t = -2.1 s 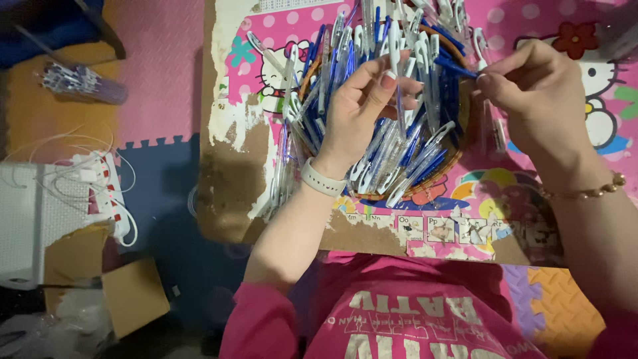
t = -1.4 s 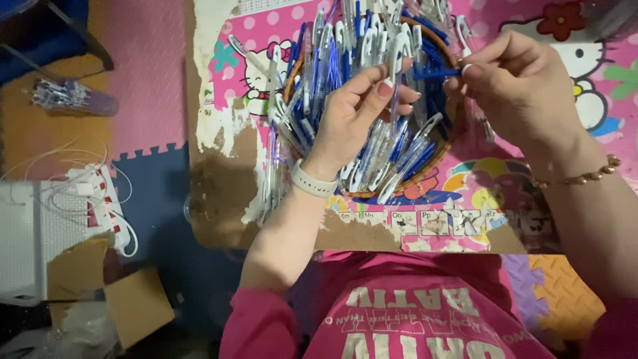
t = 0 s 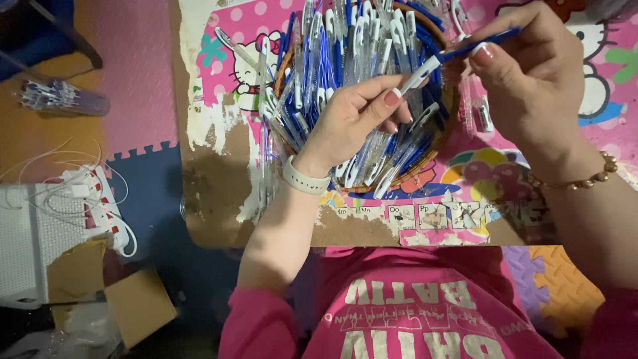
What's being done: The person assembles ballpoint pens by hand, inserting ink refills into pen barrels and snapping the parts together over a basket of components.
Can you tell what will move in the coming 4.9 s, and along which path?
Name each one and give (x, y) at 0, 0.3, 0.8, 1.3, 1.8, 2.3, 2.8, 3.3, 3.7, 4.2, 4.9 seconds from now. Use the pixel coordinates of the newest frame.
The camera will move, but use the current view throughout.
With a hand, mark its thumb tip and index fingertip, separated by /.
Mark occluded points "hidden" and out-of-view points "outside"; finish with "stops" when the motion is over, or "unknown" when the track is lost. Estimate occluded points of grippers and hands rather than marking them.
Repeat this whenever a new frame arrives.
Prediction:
clear pen barrel with white clip: (403, 90) (405, 92) (408, 95) (410, 98) (409, 97) (409, 100) (407, 100) (409, 99) (408, 99) (402, 93) (406, 104)
blue pen refill tube: (480, 44) (480, 47) (473, 46) (471, 50) (466, 55) (461, 63) (460, 64) (461, 66) (460, 62) (463, 54) (479, 63)
left hand: (397, 97)/(416, 81) (398, 99)/(418, 83) (401, 101)/(420, 84) (402, 103)/(420, 85) (401, 103)/(418, 85) (402, 104)/(421, 90) (400, 106)/(419, 88) (401, 105)/(420, 91) (403, 108)/(418, 90) (394, 100)/(417, 84) (404, 114)/(416, 89)
right hand: (480, 50)/(479, 37) (475, 51)/(474, 43) (460, 58)/(475, 21) (460, 61)/(469, 21) (467, 50)/(456, 31) (481, 51)/(472, 19) (477, 51)/(485, 40) (478, 44)/(495, 43) (477, 50)/(490, 40) (477, 52)/(486, 38) (511, 54)/(524, 35)

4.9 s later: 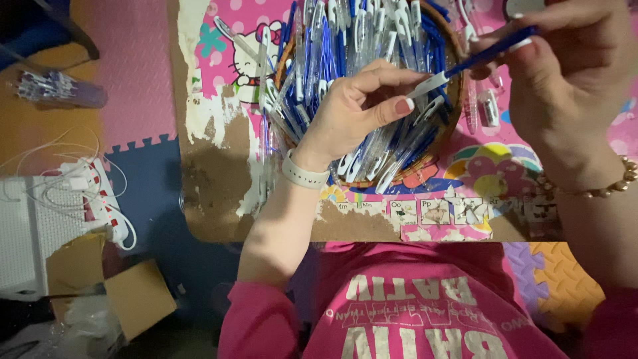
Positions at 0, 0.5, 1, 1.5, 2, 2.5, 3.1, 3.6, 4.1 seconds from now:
blue pen refill tube: (488, 53) (484, 51) (474, 48) (469, 49) (467, 46) (456, 53) (452, 58) (442, 63) hidden
right hand: (522, 44)/(536, 24) (510, 43)/(522, 27) (485, 40)/(498, 31) (481, 39)/(495, 37) (481, 38)/(488, 26) (459, 52)/(472, 48) (451, 57)/(454, 53) (450, 58)/(446, 58) (456, 55)/(454, 58)

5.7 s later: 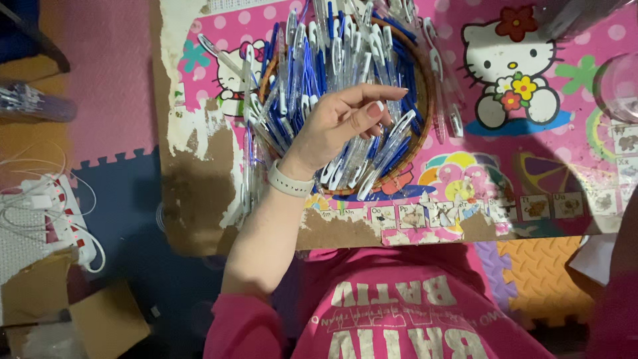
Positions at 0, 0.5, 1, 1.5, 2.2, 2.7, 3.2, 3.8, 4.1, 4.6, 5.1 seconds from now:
left hand: (381, 107)/(400, 93) (377, 110)/(397, 96) (356, 92)/(379, 83) (408, 142)/(415, 126) (400, 139)/(407, 113) (356, 84)/(349, 49) (358, 84)/(347, 48) (368, 87)/(355, 50) (365, 86)/(351, 50) (288, 105)/(249, 69) (349, 118)/(305, 75)

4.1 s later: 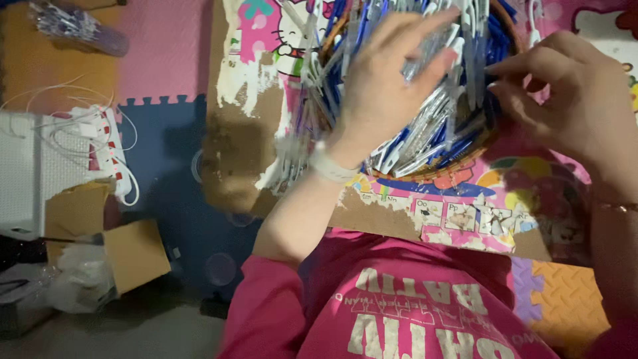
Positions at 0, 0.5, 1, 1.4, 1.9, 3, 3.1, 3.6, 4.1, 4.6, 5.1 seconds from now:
small bunch of clear pen barrels: (535, 38) (535, 38) (535, 38) (535, 38) (535, 38) (535, 38) (535, 38) (606, 38) (615, 11) (601, 14) outside
left hand: (447, 56)/(443, 9) (348, 67)/(313, 19) (413, 92)/(373, 35) (379, 59)/(377, 26) (386, 65)/(377, 19) unknown
right hand: (496, 88)/(493, 70) (492, 90)/(490, 72) (473, 94)/(471, 64) (475, 92)/(473, 65) (497, 77)/(513, 29) (529, 82)/(551, 27) (527, 82)/(541, 74) (523, 89)/(551, 73) (542, 67)/(553, 13) (536, 75)/(569, 18) (571, 23)/(582, 42)

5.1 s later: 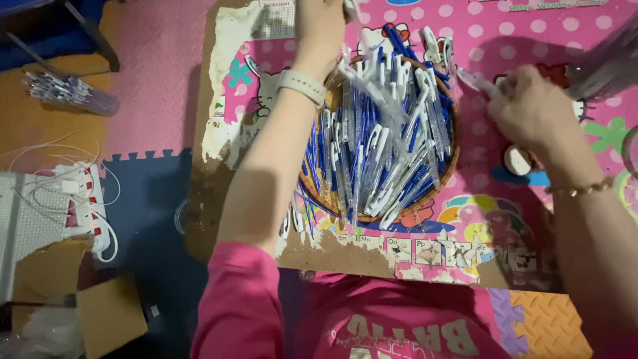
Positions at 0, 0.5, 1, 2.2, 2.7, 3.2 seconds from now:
small bunch of clear pen barrels: (481, 85) (441, 46) hidden hidden hidden hidden
handful of clear pen barrels: (349, 15) (318, 50) (335, 82) hidden hidden hidden
bunch of blue pen tubes: (398, 42) (398, 42) (398, 42) hidden (490, 60) (474, 137)
left hand: outside/(349, 6) (323, 52)/(308, 14) (345, 120)/(343, 69) (372, 129)/(379, 100) unknown
right hand: (491, 87)/(504, 100) (443, 60)/(471, 57) (460, 42)/(468, 91) unknown

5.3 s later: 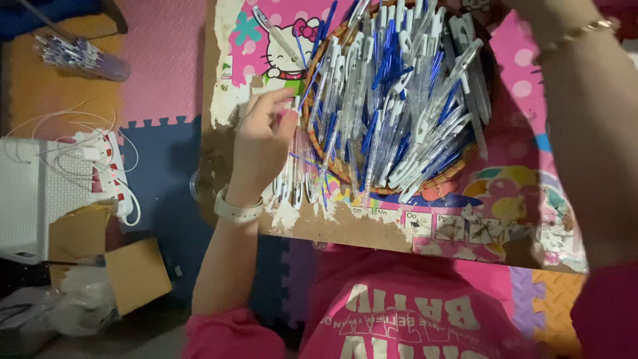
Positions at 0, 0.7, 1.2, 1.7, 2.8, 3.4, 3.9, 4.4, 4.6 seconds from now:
bunch of clear pens with white clips: (295, 172) (295, 172) (295, 172) (288, 163) (294, 149) (294, 149) (289, 141) (265, 119) (263, 113)
left hand: (293, 113)/(296, 93) (307, 123)/(300, 100) (291, 123)/(294, 100) (297, 176)/(277, 139) (309, 168)/(287, 131) (317, 166)/(289, 126) (306, 168)/(297, 168) (274, 158)/(279, 151) (279, 159)/(281, 145)

